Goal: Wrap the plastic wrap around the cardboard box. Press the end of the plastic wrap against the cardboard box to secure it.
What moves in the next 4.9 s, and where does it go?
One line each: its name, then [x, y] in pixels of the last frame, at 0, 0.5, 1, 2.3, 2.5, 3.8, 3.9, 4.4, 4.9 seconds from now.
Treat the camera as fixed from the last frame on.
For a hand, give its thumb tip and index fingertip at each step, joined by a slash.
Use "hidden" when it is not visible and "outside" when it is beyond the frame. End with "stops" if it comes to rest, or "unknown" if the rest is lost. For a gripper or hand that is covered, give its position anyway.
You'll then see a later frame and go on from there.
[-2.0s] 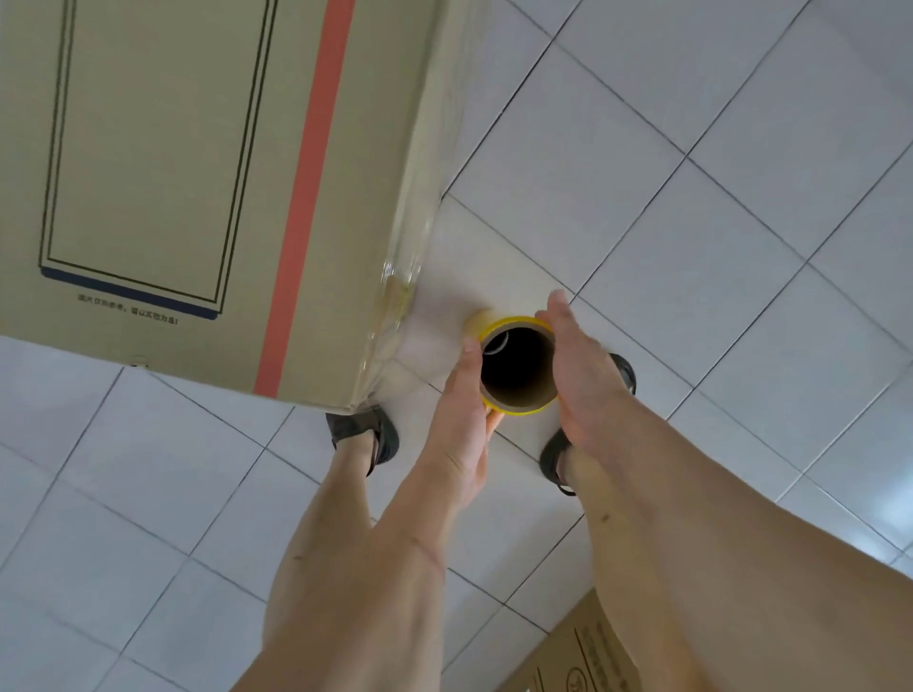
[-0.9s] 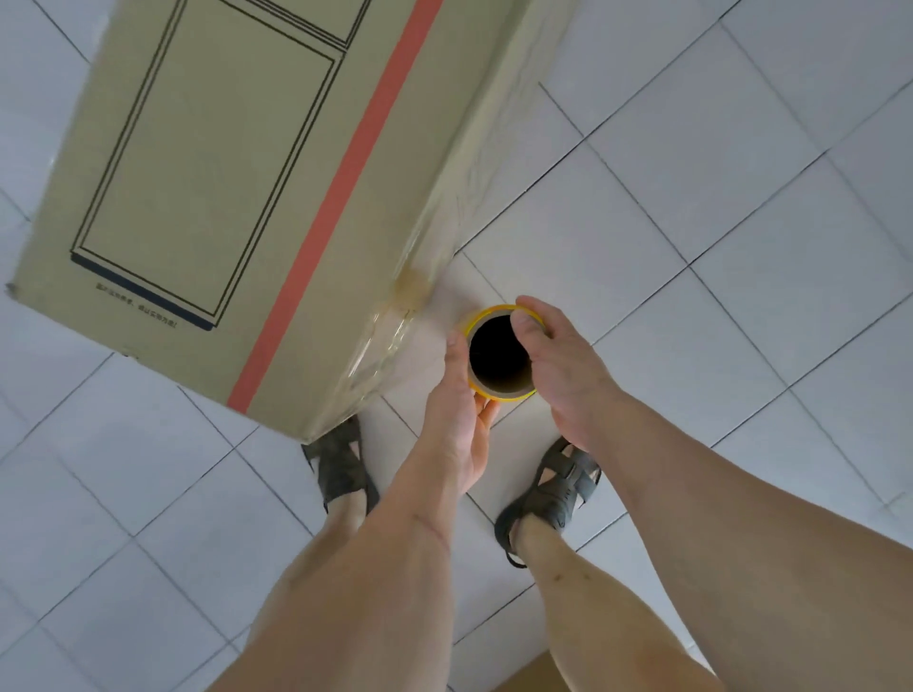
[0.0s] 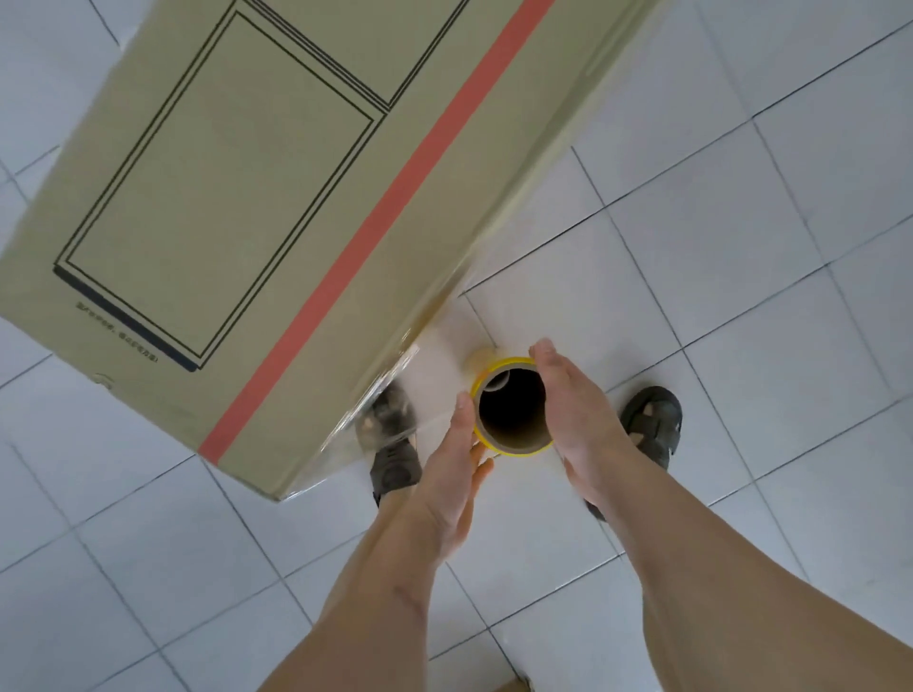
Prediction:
yellow roll of plastic wrap: [512, 405] [536, 368] [553, 341] [591, 258] [586, 228] [626, 182] [622, 182] [618, 149] [618, 171]
left hand: [464, 397]/[498, 396] [490, 348]/[511, 357] [508, 323]/[540, 328] [543, 242]/[570, 254] [547, 213]/[546, 247] [575, 199]/[598, 226] [570, 199]/[594, 220] [590, 169]/[587, 223] [606, 171]/[591, 223]
right hand: [541, 340]/[524, 343] [553, 299]/[536, 312] [580, 275]/[560, 288] [604, 194]/[592, 203] [615, 168]/[597, 174] [632, 109]/[623, 116] [628, 102]/[620, 112] [630, 70]/[599, 82] [622, 66]/[611, 98]

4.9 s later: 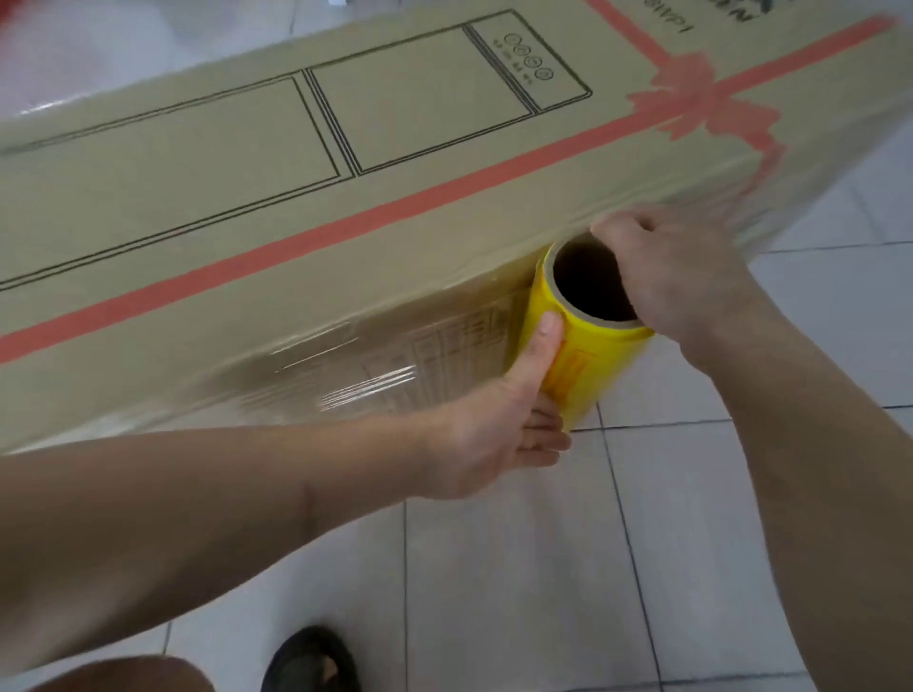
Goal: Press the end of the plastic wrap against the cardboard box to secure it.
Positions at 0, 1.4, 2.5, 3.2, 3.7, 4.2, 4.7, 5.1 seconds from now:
yellow roll of plastic wrap: [582, 335] [546, 398] [530, 405] [562, 392] [545, 422] [619, 358] stops
left hand: [554, 312]/[553, 405] [501, 304]/[480, 267] [472, 316]/[471, 326] [458, 331]/[443, 345] [489, 366]/[492, 321] [427, 357]/[451, 359] [419, 354]/[435, 361] [420, 371]/[447, 369]
right hand: [602, 210]/[589, 249] [532, 338]/[526, 267] [486, 308]/[517, 330] [554, 287]/[591, 316] [548, 405]/[570, 374] [514, 352]/[517, 327] [529, 385]/[549, 376] [524, 388]/[534, 375]

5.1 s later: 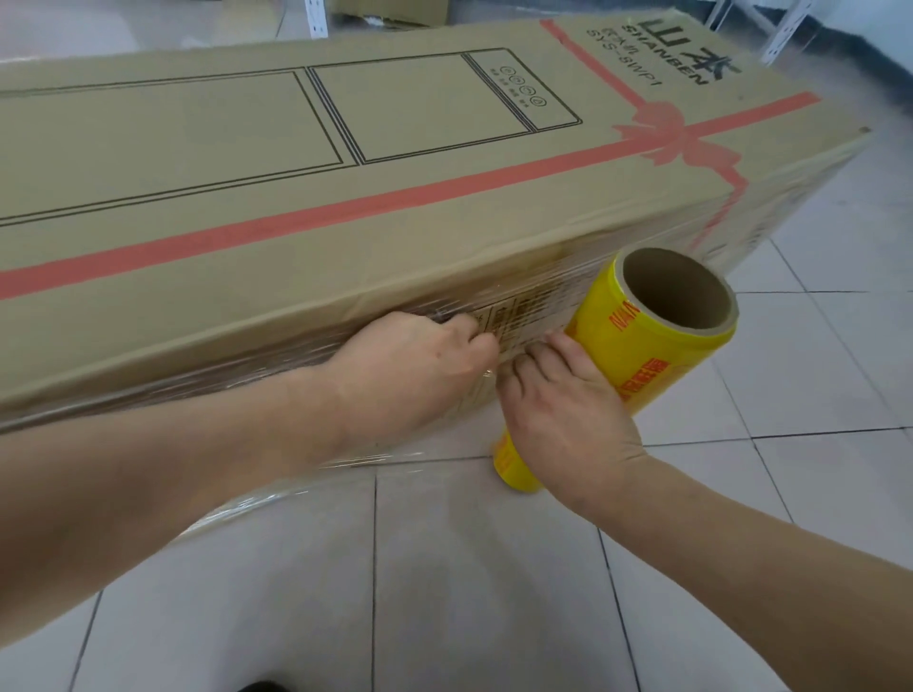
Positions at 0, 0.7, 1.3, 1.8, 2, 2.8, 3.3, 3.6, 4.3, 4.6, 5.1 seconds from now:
left hand: [418, 370]/[447, 369] [449, 371]/[477, 339] [448, 364]/[438, 367] [437, 372]/[436, 360] [415, 383]/[446, 369] [456, 381]/[449, 388] [450, 375]/[443, 375] [455, 359]/[438, 366] [450, 442]/[451, 433] [464, 404]/[450, 407] [443, 395]/[451, 391]
right hand: [525, 390]/[529, 382] [498, 442]/[519, 347] [493, 361]/[500, 358] [508, 369]/[518, 373] [501, 387]/[514, 326] [516, 392]/[515, 394] [484, 385]/[489, 391] [510, 384]/[503, 395] [486, 394]/[489, 397] [488, 389]/[492, 390] [510, 394]/[511, 393]

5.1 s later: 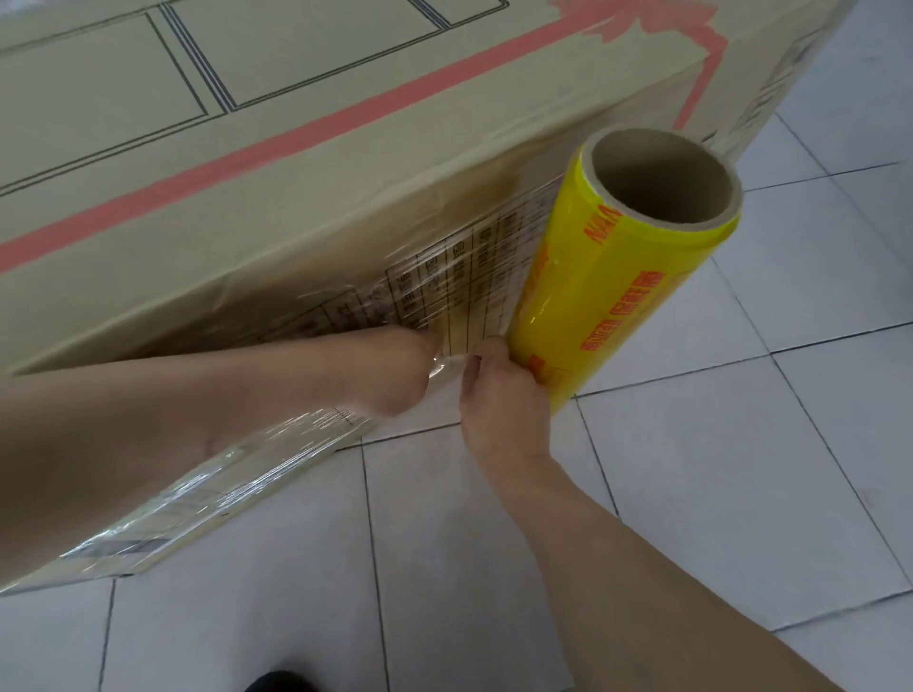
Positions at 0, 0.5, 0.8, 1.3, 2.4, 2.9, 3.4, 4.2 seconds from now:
left hand: [405, 365]/[417, 359] [406, 375]/[424, 364] [408, 372]/[424, 353] [421, 387]/[425, 343] [427, 397]/[440, 391] [416, 397]/[427, 371] [418, 402]/[428, 363] [446, 380]/[450, 383]
right hand: [477, 353]/[481, 351] [444, 367]/[456, 353] [459, 371]/[464, 363] [464, 374]/[467, 384] [437, 402]/[439, 386] [459, 387]/[462, 388] [456, 395]/[462, 399] [450, 385]/[451, 385]

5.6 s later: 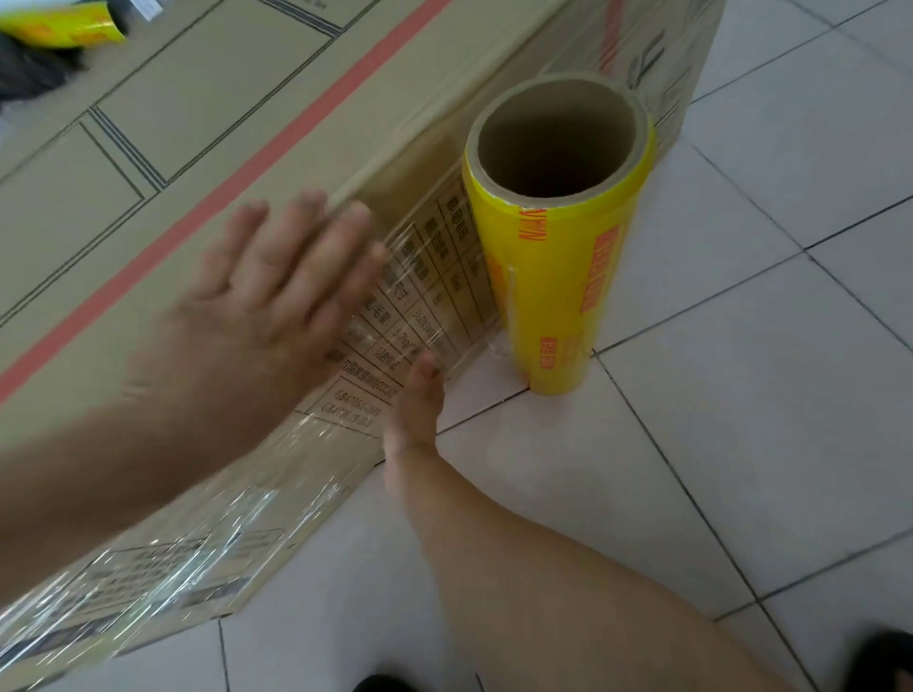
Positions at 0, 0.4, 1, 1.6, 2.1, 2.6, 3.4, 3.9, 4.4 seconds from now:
left hand: [337, 341]/[364, 236] [345, 318]/[307, 171] [333, 359]/[372, 286] [277, 429]/[349, 372] [182, 523]/[285, 457] [110, 577]/[215, 533] outside outside outside
right hand: [427, 344]/[432, 361] [402, 352]/[428, 369] [325, 374]/[359, 388] [301, 480]/[326, 485] [245, 527]/[286, 521] [194, 586]/[238, 572] outside/[122, 614] [11, 633]/[74, 560] outside/[103, 510]

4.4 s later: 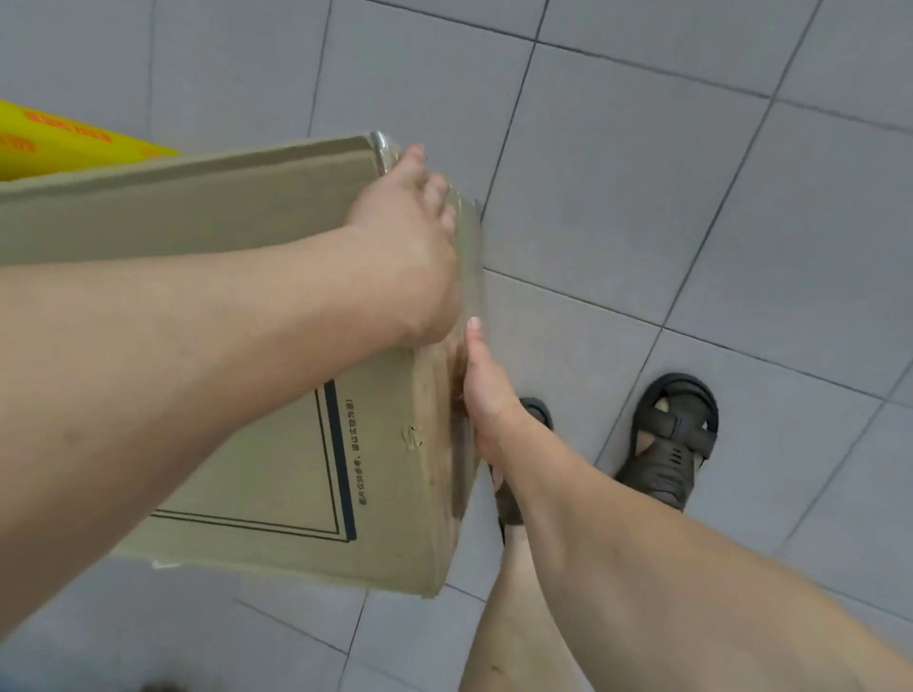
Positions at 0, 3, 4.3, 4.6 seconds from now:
left hand: [433, 270]/[442, 220] [399, 538]/[498, 518] [302, 538]/[391, 524] [274, 525]/[350, 517]
right hand: [468, 311]/[453, 328] [398, 524]/[406, 460] [294, 508]/[318, 473] [251, 486]/[277, 452]

